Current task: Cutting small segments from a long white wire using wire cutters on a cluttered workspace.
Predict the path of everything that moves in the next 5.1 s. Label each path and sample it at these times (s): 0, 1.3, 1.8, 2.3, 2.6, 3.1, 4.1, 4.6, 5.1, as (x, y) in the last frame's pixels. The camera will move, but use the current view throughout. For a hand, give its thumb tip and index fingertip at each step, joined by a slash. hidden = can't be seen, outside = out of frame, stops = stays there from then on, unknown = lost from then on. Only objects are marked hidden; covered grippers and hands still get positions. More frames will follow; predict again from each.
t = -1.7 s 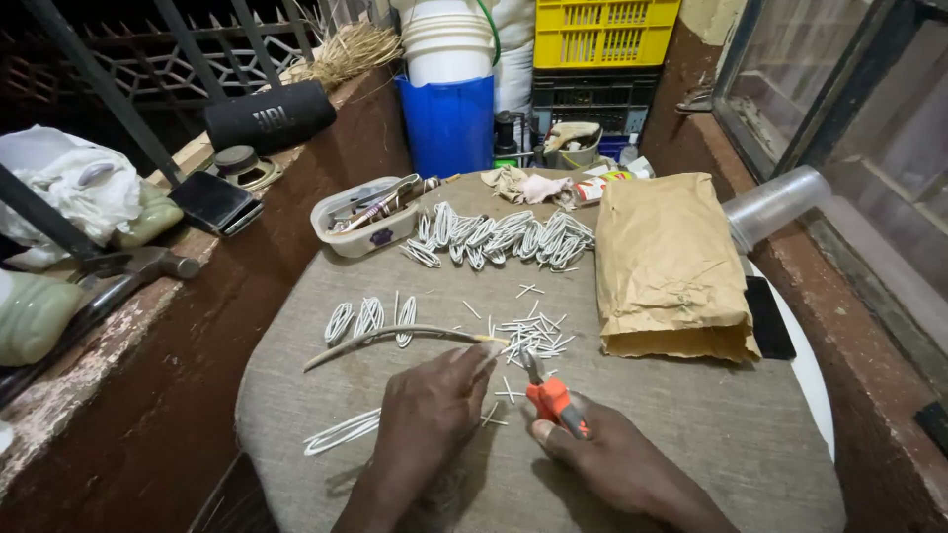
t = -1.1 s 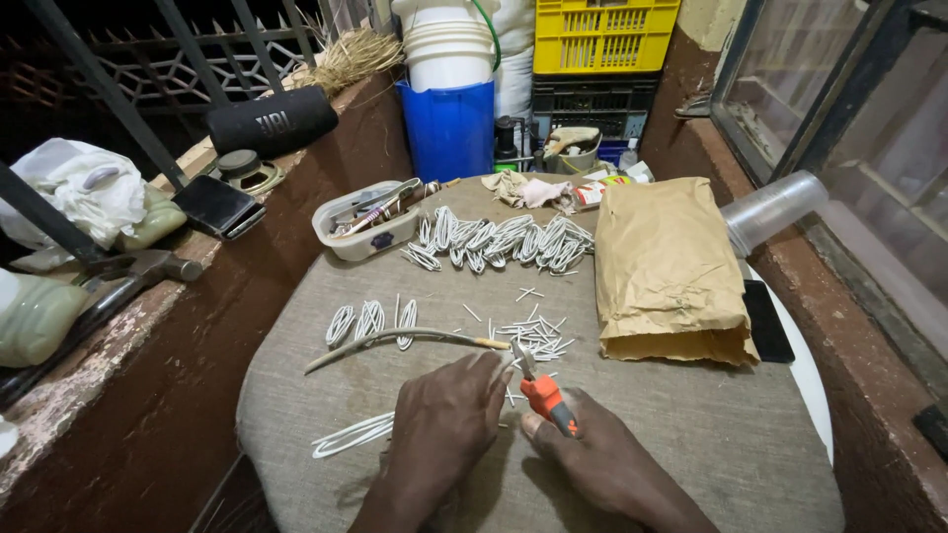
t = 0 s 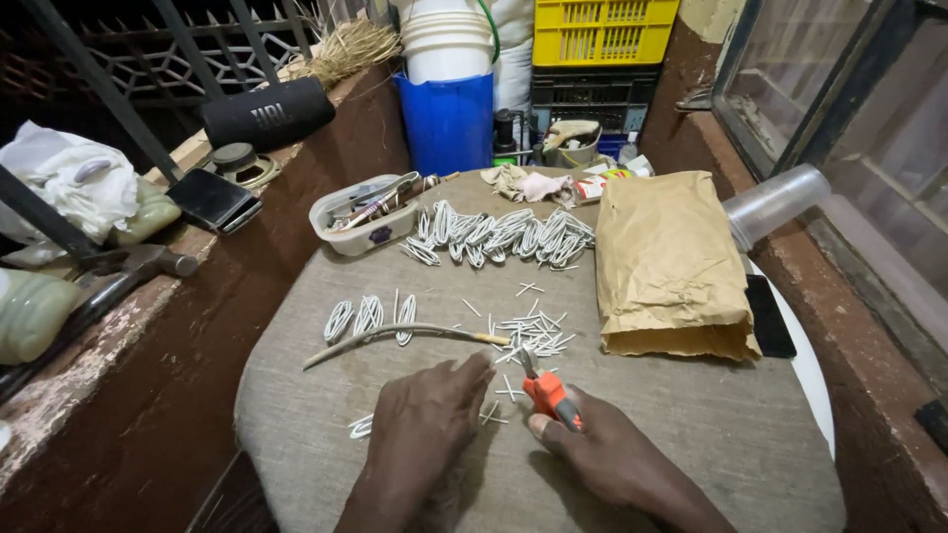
orange-handled wire cutters: (547, 391) (556, 390) (549, 395) (548, 389) (549, 385) (551, 399) (548, 390) (555, 397) (546, 426)
long white wire: (363, 426) (497, 369) (502, 361) (508, 360) (500, 366) (493, 368) (496, 373) (481, 375) (488, 371)
left hand: (489, 380)/(484, 367) (493, 381)/(481, 386) (497, 375)/(486, 376) (501, 377)/(494, 367) (490, 388)/(482, 374) (483, 387)/(486, 374) (503, 384)/(486, 378) (500, 388)/(477, 365) (488, 378)/(490, 382)
right hand: (537, 422)/(523, 394) (544, 402)/(528, 433) (536, 425)/(524, 396) (528, 410)/(523, 389) (528, 406)/(527, 394) (536, 426)/(528, 407) (531, 410)/(525, 403) (545, 405)/(522, 448) (536, 447)/(573, 483)

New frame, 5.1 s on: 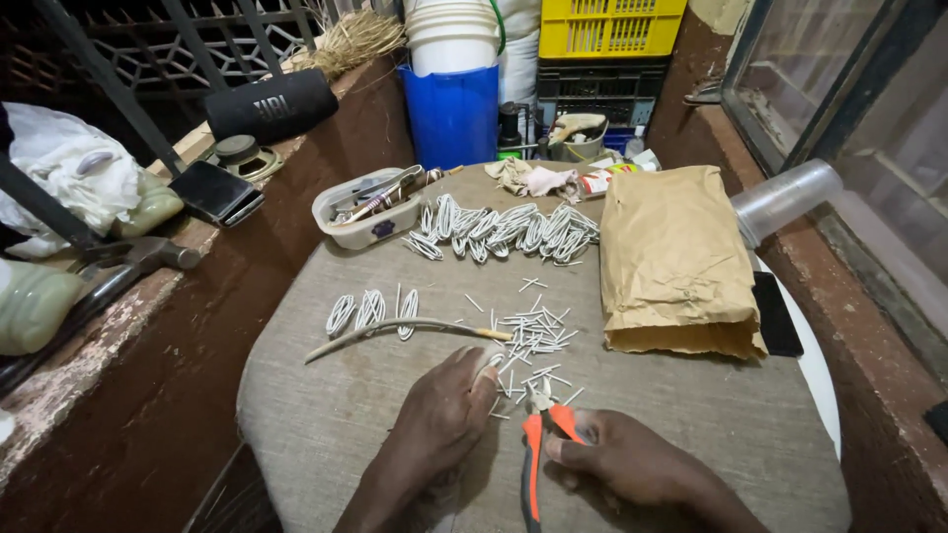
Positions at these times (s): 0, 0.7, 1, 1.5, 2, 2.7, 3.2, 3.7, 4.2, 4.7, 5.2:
long white wire: (490, 366) (507, 438) (513, 427) (527, 434) (563, 439) (554, 411) (515, 389) (530, 407) (552, 424) (560, 420) (553, 409)
left hand: (490, 374)/(492, 377) (538, 387)/(527, 441) (518, 351)/(521, 404) (494, 396)/(510, 404) (549, 469)/(565, 480) (546, 423)/(534, 441) (478, 377)/(506, 375) (525, 445)/(525, 457) (529, 456)/(519, 438) (531, 469)/(542, 447) (543, 457)/(538, 505)
right hand: (537, 442)/(575, 479) (533, 388)/(550, 423) (548, 377)/(552, 400) (595, 361)/(581, 379) (596, 365)/(585, 380) (612, 355)/(598, 372) (637, 376)/(619, 378) (674, 336)/(659, 346) (675, 333)/(653, 354) (674, 303)/(658, 317) (644, 329)/(612, 320)

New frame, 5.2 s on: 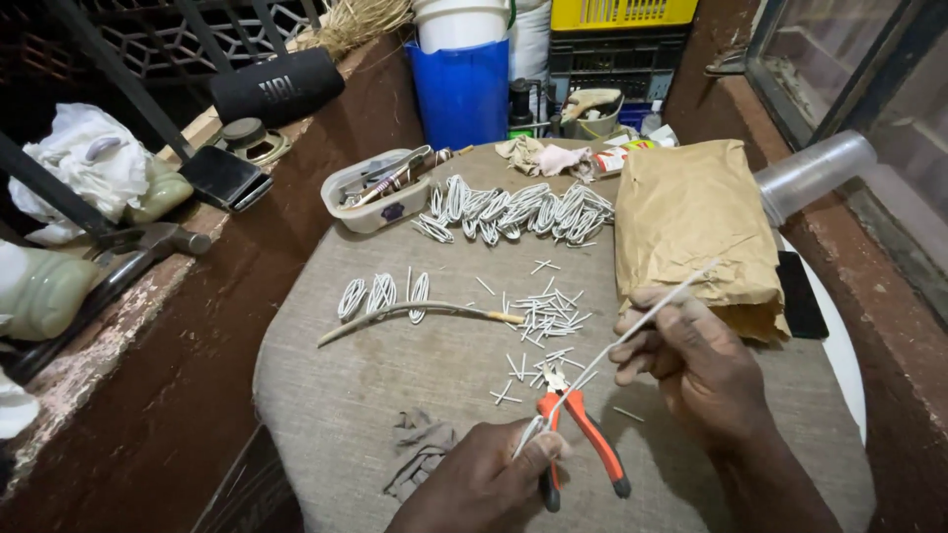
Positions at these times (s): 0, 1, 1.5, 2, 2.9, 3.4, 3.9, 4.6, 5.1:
long white wire: (570, 391) (590, 388) (566, 366) (583, 391) (559, 424) (540, 407) (527, 416) (413, 389) (446, 371)
left hand: (560, 439)/(555, 486) (537, 458)/(543, 420) (507, 414)/(487, 404) (529, 446)/(535, 442) (512, 476)/(507, 448) (476, 459)/(482, 438) (468, 464)/(478, 437) (527, 373)/(531, 328) (561, 351)/(552, 349)
right hand: (665, 310)/(632, 302) (723, 301)/(700, 310) (724, 322)/(701, 313) (715, 330)/(640, 344) (701, 309)/(660, 370) (735, 318)/(657, 321) (702, 302)/(676, 336) (594, 350)/(587, 366) (603, 450)/(622, 450)

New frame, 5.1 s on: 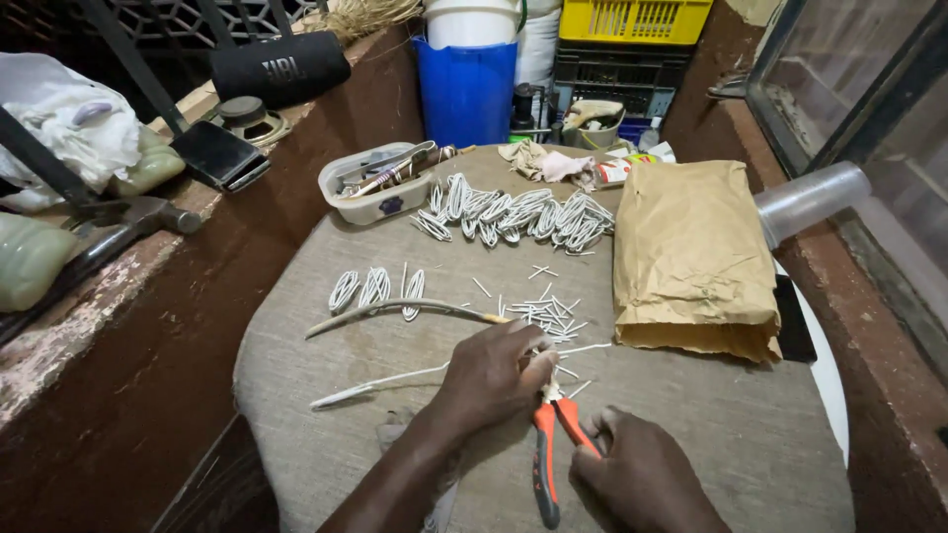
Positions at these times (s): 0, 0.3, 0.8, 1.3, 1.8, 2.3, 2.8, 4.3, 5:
orange-handled wire cutters: (557, 415) (580, 406) (587, 404) (564, 385) (555, 369) stops
long white wire: (432, 370) (425, 370) (414, 391) (377, 414) (363, 412) (339, 405) (335, 418) (334, 432) (352, 444)
left hand: (551, 357)/(541, 354) (540, 356)/(535, 342) (538, 354)/(529, 351) (529, 359)/(523, 355) (497, 365)/(508, 349) (481, 356)/(482, 349) (487, 346)/(485, 325) (508, 352)/(512, 337) (493, 349)/(508, 345)
right hand: (586, 459)/(605, 459) (583, 430)/(589, 460) (594, 437)/(571, 428) (565, 411)/(551, 400) (540, 397)/(534, 384) (546, 391)/(531, 383) (548, 409)/(536, 409) (532, 397)/(521, 376) (529, 387)/(519, 447)

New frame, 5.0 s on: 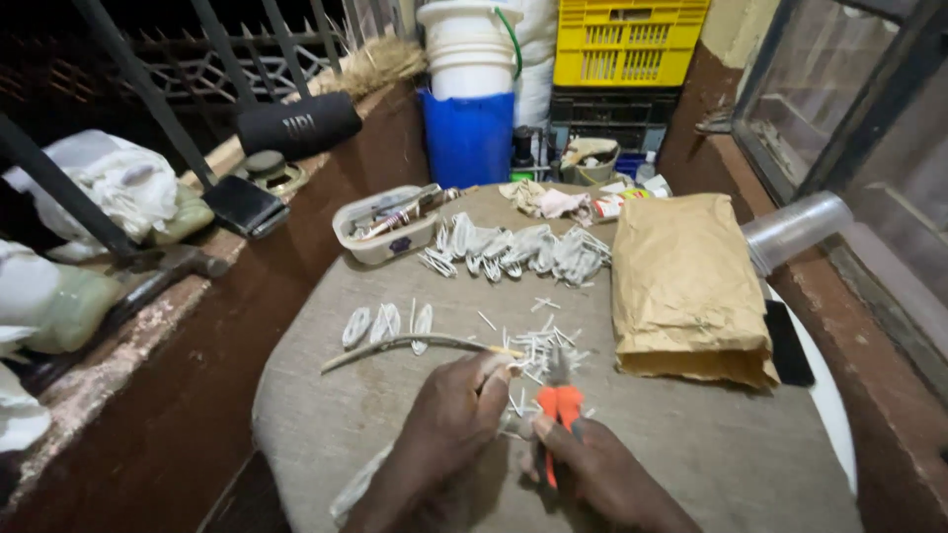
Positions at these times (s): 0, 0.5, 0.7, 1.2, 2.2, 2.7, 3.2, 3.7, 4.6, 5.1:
long white wire: (367, 474) (388, 464) (388, 455) (390, 470) (390, 445) (395, 427) (396, 452) (505, 388) stops
left hand: (498, 379)/(513, 375) (496, 375)/(507, 379) (505, 380)/(523, 373) (520, 379)/(521, 382) (501, 382)/(501, 380) (508, 383)/(502, 382) (523, 393)/(516, 386) (498, 409)/(481, 411) (504, 392)/(481, 398) (500, 392)/(479, 401)
right hand: (534, 416)/(527, 475) (547, 430)/(538, 426) (546, 424)/(540, 423) (539, 414)/(550, 412) (540, 424)/(550, 450) (529, 425)/(526, 406) (534, 420)/(531, 420) (542, 408)/(534, 442) (527, 422)/(531, 432) (528, 420)/(535, 418)

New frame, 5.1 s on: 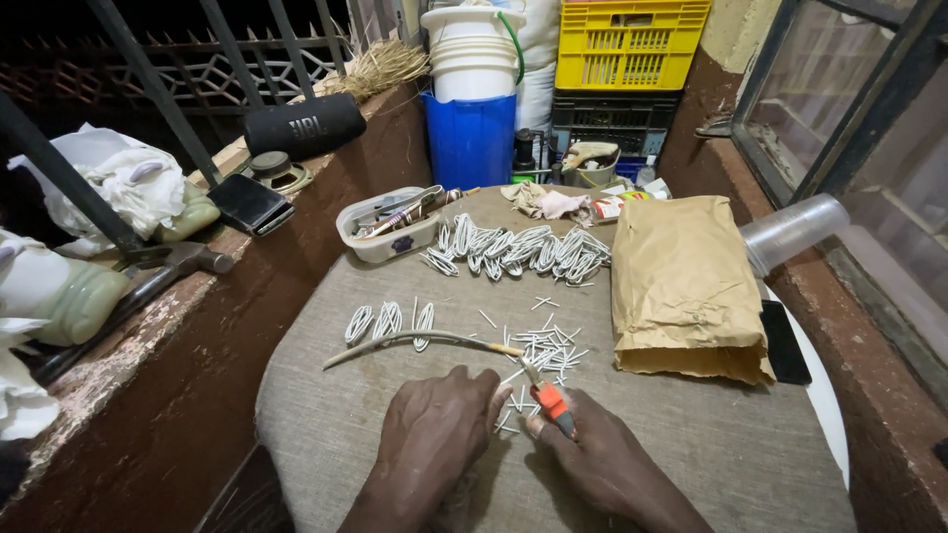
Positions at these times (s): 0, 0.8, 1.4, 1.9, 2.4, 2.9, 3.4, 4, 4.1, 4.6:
orange-handled wire cutters: (550, 400) (549, 404) (548, 397) (556, 399) (556, 409) (549, 405) (570, 426) (553, 456) stops
long white wire: (508, 381) (514, 385) (513, 376) (490, 385) (501, 383) (516, 378) (494, 385) (508, 445) (504, 452) (496, 411)
left hand: (503, 390)/(482, 399) (512, 393)/(490, 399) (515, 395)/(498, 390) (512, 392)/(484, 390) (515, 388)/(500, 398) (524, 390)/(512, 378) (506, 390)/(512, 397) (526, 401)/(505, 427) (526, 389)/(534, 436) (462, 350)/(477, 360)
right hand: (531, 417)/(537, 416) (532, 424)/(524, 428) (531, 415)/(523, 397) (540, 410)/(523, 443) (544, 433)/(529, 434) (528, 419)/(522, 427) (562, 448)/(563, 421) (529, 401)/(533, 418) (523, 404)/(536, 432) (567, 386)/(557, 408)

